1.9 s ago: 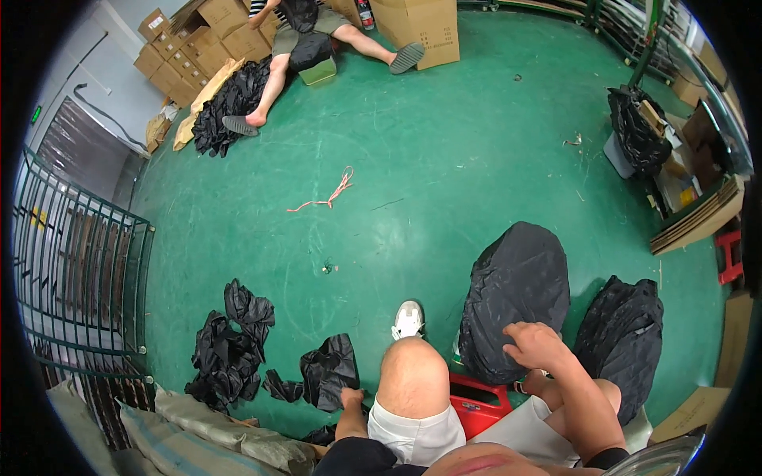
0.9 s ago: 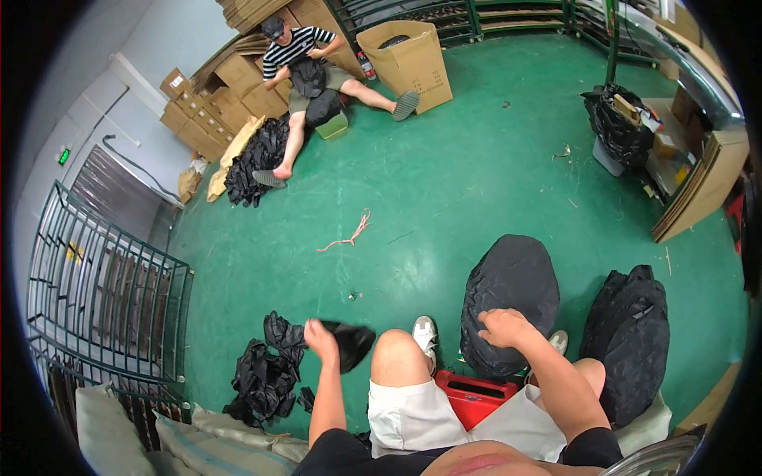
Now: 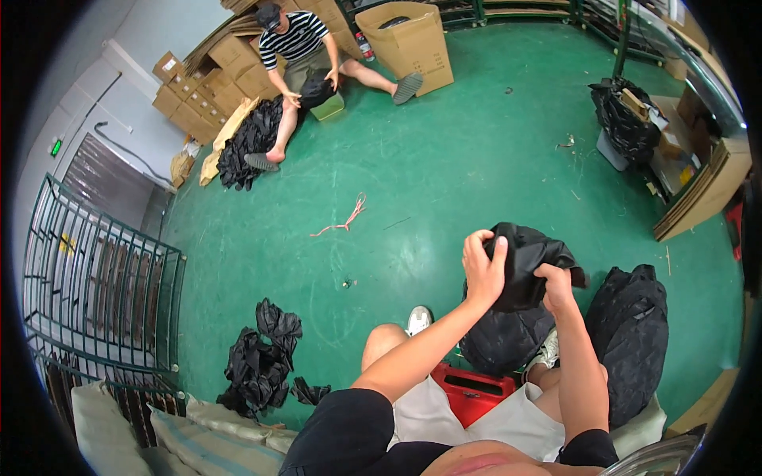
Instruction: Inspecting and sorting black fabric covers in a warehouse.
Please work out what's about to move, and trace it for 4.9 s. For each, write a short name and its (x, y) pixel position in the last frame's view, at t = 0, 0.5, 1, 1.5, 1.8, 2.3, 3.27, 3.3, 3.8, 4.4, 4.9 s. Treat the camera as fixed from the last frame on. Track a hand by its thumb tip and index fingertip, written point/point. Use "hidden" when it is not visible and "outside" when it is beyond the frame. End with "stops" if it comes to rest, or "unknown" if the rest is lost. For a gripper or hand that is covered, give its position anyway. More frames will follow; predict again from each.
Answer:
black fabric cover: (526, 264) (528, 274) (529, 260) (507, 248) (515, 236) (506, 228) (497, 262) (496, 262) (498, 273) (521, 272) (515, 255)
left hand: (502, 241)/(491, 240) (482, 226)/(515, 231) (494, 232)/(499, 210) (471, 218)/(479, 203) (467, 218)/(488, 201) (483, 240)/(476, 200) (469, 224)/(482, 223) (466, 222)/(481, 222) (447, 215)/(468, 221) (479, 244)/(497, 227) (461, 226)/(477, 215)
right hand: (538, 269)/(534, 257) (566, 270)/(558, 264) (587, 255)/(568, 229) (543, 248)/(537, 252) (542, 240)/(553, 241) (529, 244)/(529, 232) (544, 241)/(549, 236) (543, 241)/(548, 236) (551, 242)/(542, 241) (582, 234)/(562, 232) (582, 274)/(554, 232)

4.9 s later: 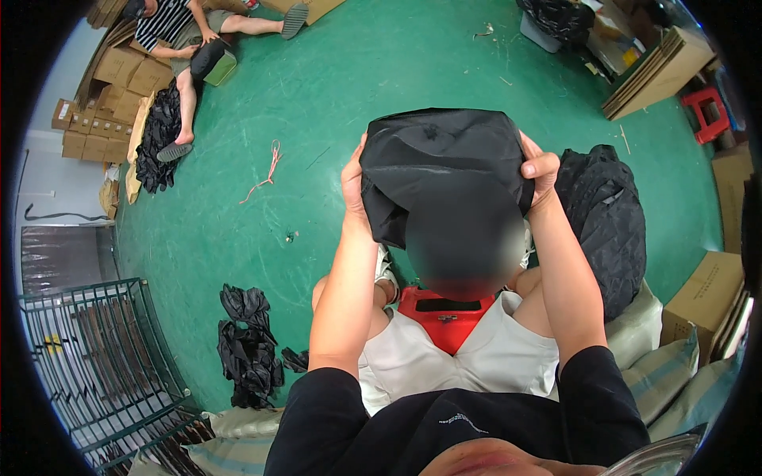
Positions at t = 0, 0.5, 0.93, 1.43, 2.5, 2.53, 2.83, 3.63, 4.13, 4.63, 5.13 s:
black fabric cover: (443, 161) (469, 174) (435, 133) (446, 153) (457, 148) (462, 153) (502, 173) (481, 148) (495, 159) (462, 134) (488, 153)
left hand: (367, 145)/(384, 127) (391, 150)/(407, 116) (353, 143)/(374, 120) (348, 142)/(372, 126) (364, 130)/(385, 128) (372, 134)/(391, 132) (427, 159)/(453, 162) (378, 146)/(392, 135) (394, 144)/(412, 140) (335, 125)/(370, 110) (414, 134)/(446, 135)
right hand: (534, 167)/(486, 123) (550, 117)/(499, 106) (564, 110)/(492, 105) (521, 121)/(493, 124) (537, 115)/(521, 112) (539, 117)/(525, 114) (558, 132)/(541, 129) (567, 132)/(550, 124) (588, 129)/(570, 118) (563, 113)/(536, 104) (546, 114)/(518, 103)

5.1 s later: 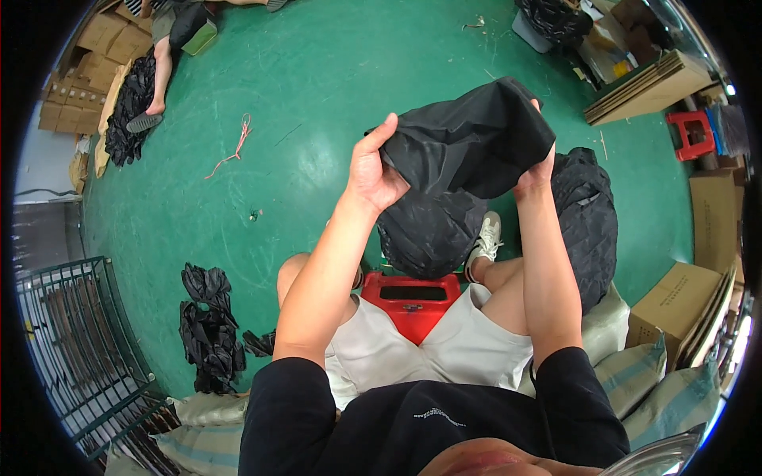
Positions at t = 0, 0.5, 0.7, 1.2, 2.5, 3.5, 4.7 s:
black fabric cover: (467, 143) (457, 81) (435, 97) (431, 162) (433, 185) (427, 240) (427, 240)
black fabric cover: hidden hidden hidden hidden hidden (338, 355) (240, 174)
black fabric cover: hidden hidden hidden hidden hidden (338, 331) (241, 259)
left hand: (393, 116)/(425, 120) (356, 72)/(377, 51) (361, 95)/(380, 95) (380, 155)/(381, 163) (386, 219)/(374, 223) (349, 336)/(337, 347) (265, 165)/(271, 182)
right hand: (533, 110)/(506, 95) (546, 93)/(532, 78) (499, 107)/(495, 100) (472, 171)/(471, 176) (469, 225)/(472, 229) (440, 225)/(439, 211) (402, 210)/(396, 181)

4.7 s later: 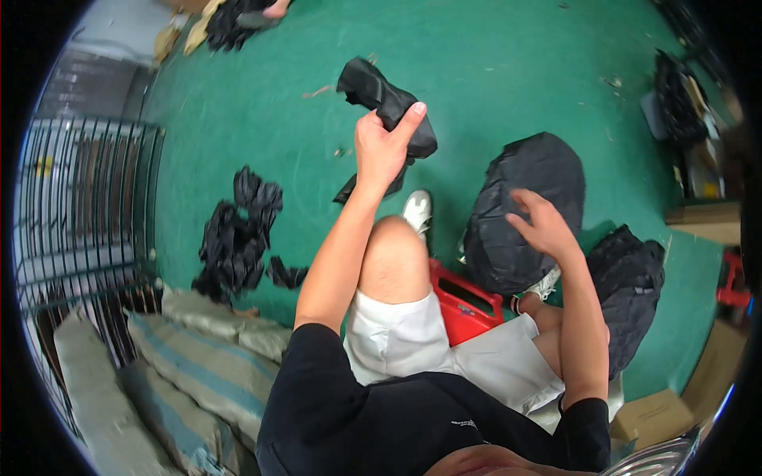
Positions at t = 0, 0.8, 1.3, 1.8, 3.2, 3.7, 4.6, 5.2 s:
black fabric cover: (387, 105) (561, 198) (538, 171) (559, 171) (581, 171) (570, 168) (571, 151) (559, 153)
black fabric cover: (355, 188) (387, 171) stops
left hand: (420, 110)/(412, 129) (550, 140)/(544, 113) (522, 116)/(531, 136) (526, 105)/(526, 107) (544, 126)/(547, 112) (545, 119)/(550, 125) (516, 79)/(549, 93) (532, 100)/(550, 99)
right hand: (511, 218)/(516, 189) (598, 159)/(574, 147) (586, 165)/(588, 155) (605, 168)/(589, 160) (633, 174)/(615, 153) (630, 173)/(611, 156) (644, 197)/(621, 168) (619, 185)/(612, 158)

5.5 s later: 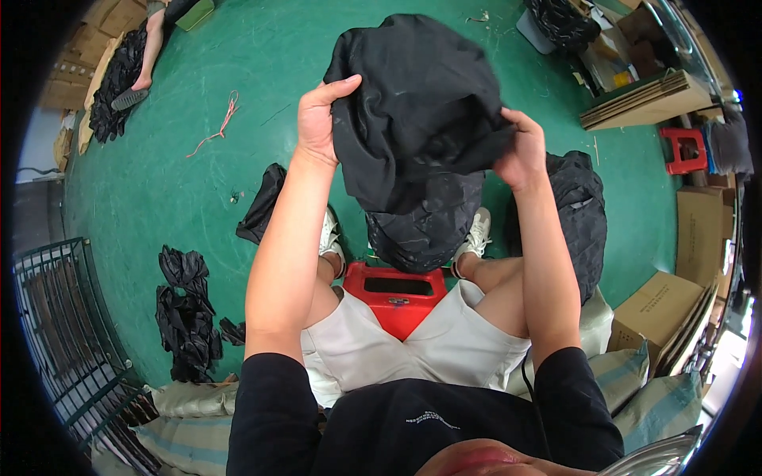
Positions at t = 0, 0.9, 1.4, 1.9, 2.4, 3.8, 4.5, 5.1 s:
black fabric cover: (414, 107) (433, 118) (437, 109) (464, 109) (466, 51) (420, 175) (426, 175) (426, 175)
left hand: (347, 76)/(376, 63) (391, 99)/(402, 102) (340, 73)/(353, 68) (390, 72)/(401, 74) (389, 34)/(401, 22) (385, 203)/(373, 210) (437, 201)/(439, 161) (430, 219)/(432, 183)
right hand: (508, 108)/(482, 97) (449, 123)/(450, 106) (521, 117)/(523, 106) (540, 100)/(539, 96) (558, 77)/(554, 65) (415, 217)/(426, 211) (385, 282)/(377, 272) (387, 285)/(380, 271)

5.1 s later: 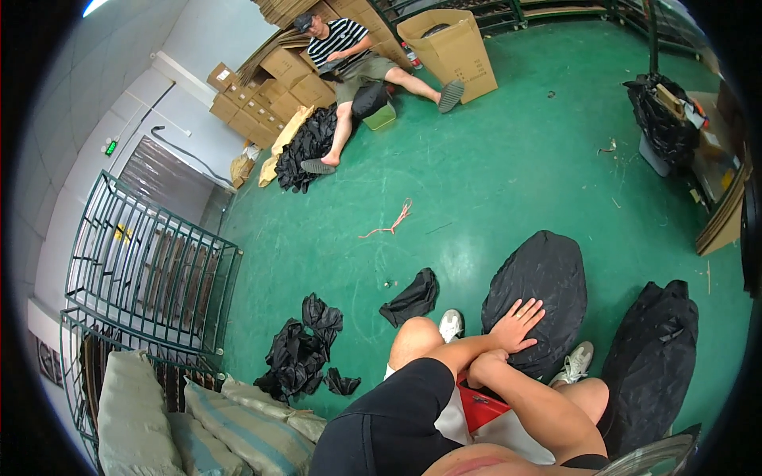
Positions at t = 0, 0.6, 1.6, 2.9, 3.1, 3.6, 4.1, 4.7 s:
right hand: (479, 385)/(479, 374) (478, 391)/(473, 380) (443, 395)/(457, 377) stops

